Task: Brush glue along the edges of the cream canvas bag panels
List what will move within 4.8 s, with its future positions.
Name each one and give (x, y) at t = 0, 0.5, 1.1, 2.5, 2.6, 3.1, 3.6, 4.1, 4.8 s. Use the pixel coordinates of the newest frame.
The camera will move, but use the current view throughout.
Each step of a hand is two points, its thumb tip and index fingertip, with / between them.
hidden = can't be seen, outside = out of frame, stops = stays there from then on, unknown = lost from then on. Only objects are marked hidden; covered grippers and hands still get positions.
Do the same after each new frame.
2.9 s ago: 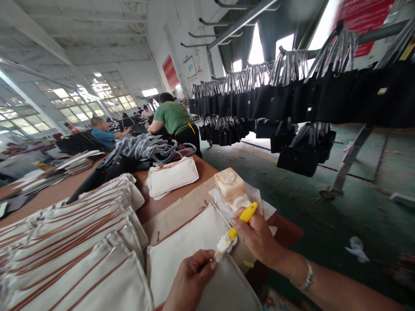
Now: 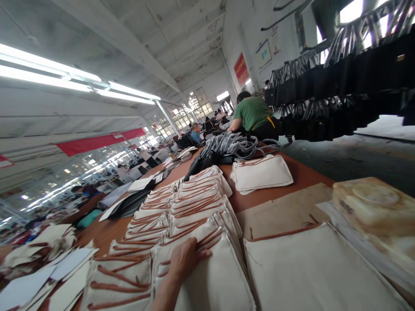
cream canvas panel with brown trim: (206, 278) (205, 255) (264, 210) stops
cream canvas panel with brown trim: (311, 276) (311, 276) (320, 252) (341, 267) (341, 267) (341, 264) (371, 275) outside outside
left hand: (207, 250)/(196, 249) (206, 237)/(197, 229) (277, 221)/(277, 215) (302, 243)/(298, 242) unknown

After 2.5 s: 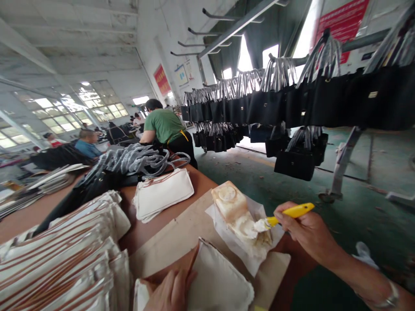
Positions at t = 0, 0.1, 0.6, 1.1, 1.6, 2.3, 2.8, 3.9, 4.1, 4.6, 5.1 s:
yellow-handled glue brush: (283, 217) (281, 214) (258, 218) (278, 239) (293, 230) (278, 278) (316, 270) (335, 270) (301, 271) (239, 245) (237, 242)
cream canvas panel with brown trim: (204, 285) (205, 284) (207, 277) (210, 282) (214, 302) outside (195, 293) outside outside outside outside
right hand: (278, 212)/(276, 218) (278, 212)/(276, 216) (256, 220)/(255, 223) (277, 245)/(269, 244) (289, 226)/(286, 230) (274, 275)/(272, 281) (303, 249)/(308, 261) (333, 246)/(331, 255) (299, 250)/(296, 258) (237, 232)/(242, 241) (228, 238)/(231, 249)

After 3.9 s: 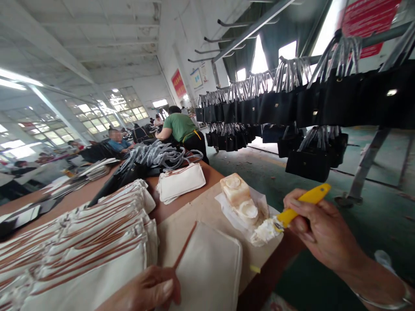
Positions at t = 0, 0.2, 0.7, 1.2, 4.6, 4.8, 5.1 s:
yellow-handled glue brush: (290, 214) (275, 223) (236, 212) (234, 207) hidden hidden hidden
cream canvas panel with brown trim: (207, 270) (208, 272) (215, 261) (223, 258) hidden hidden hidden
stack of cream canvas panels: (181, 182) (181, 182) (181, 182) (181, 182) (165, 163) (165, 176) (166, 243)
left hand: (183, 284)/(181, 303) (194, 268)/(187, 277) (210, 237)/(211, 245) (217, 245)/(220, 248) (164, 158)/(150, 155) unknown
right hand: (290, 201)/(290, 207) (274, 209)/(273, 216) (235, 202)/(239, 210) (228, 204)/(230, 212) unknown

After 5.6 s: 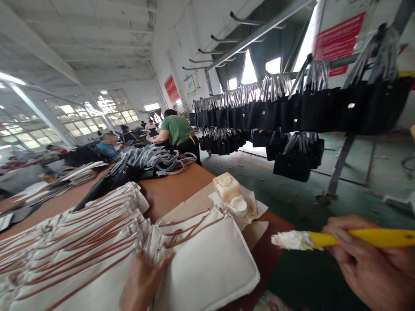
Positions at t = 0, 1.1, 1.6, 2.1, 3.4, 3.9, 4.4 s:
yellow-handled glue brush: (340, 239) (247, 195) (254, 199) (251, 197) (241, 209) (278, 174) (266, 202)
stack of cream canvas panels: (201, 259) (186, 242) stops
cream canvas panel with brown trim: (207, 266) (207, 239) (209, 240) (210, 246) (219, 264) (213, 262) (207, 261)
left hand: (167, 252)/(150, 257) (196, 220)/(194, 224) (202, 223)/(203, 227) (212, 226)/(213, 229) (228, 249)/(226, 255) unknown
right hand: (334, 228)/(330, 230) (245, 196)/(243, 198) (254, 202)/(252, 204) (251, 190)/(251, 195) (239, 201)/(242, 204) (283, 164)/(285, 172) (268, 190)/(273, 200)

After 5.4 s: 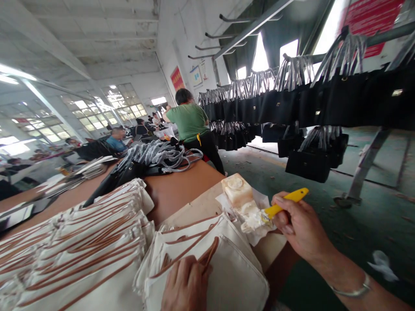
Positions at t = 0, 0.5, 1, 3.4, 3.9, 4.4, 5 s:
yellow-handled glue brush: (275, 209) (264, 216) (257, 221) hidden hidden (283, 228) (303, 224)
cream canvas panel with brown trim: (220, 281) (231, 277) (240, 276) outside outside (115, 270) (115, 270)
cream canvas panel with brown trim: (215, 275) (215, 275) (215, 275) (215, 275) (215, 275) (216, 264) (224, 270)
left hand: (204, 267)/(204, 271) (227, 252)/(222, 250) (237, 257)/(243, 257) outside (92, 295)/(77, 310) (194, 238)/(194, 236) unknown
right hand: (276, 199)/(279, 208) (264, 205)/(264, 209) (252, 215)/(256, 225) unknown

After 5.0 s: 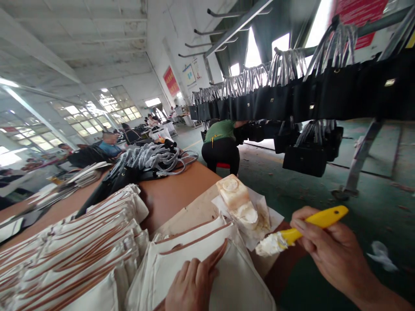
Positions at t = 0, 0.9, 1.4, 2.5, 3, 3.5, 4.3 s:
yellow-handled glue brush: (300, 232) (250, 231) (260, 223) (282, 203) (255, 205) (271, 220) (227, 218)
cream canvas panel with brown trim: (222, 280) (234, 289) (238, 294) hidden hidden (203, 275) (222, 278)
right hand: (297, 223)/(295, 229) (247, 220)/(252, 230) (254, 218)/(257, 227) (274, 199)/(276, 207) (253, 207)/(252, 210) (270, 226)/(266, 226) (222, 214)/(224, 220)

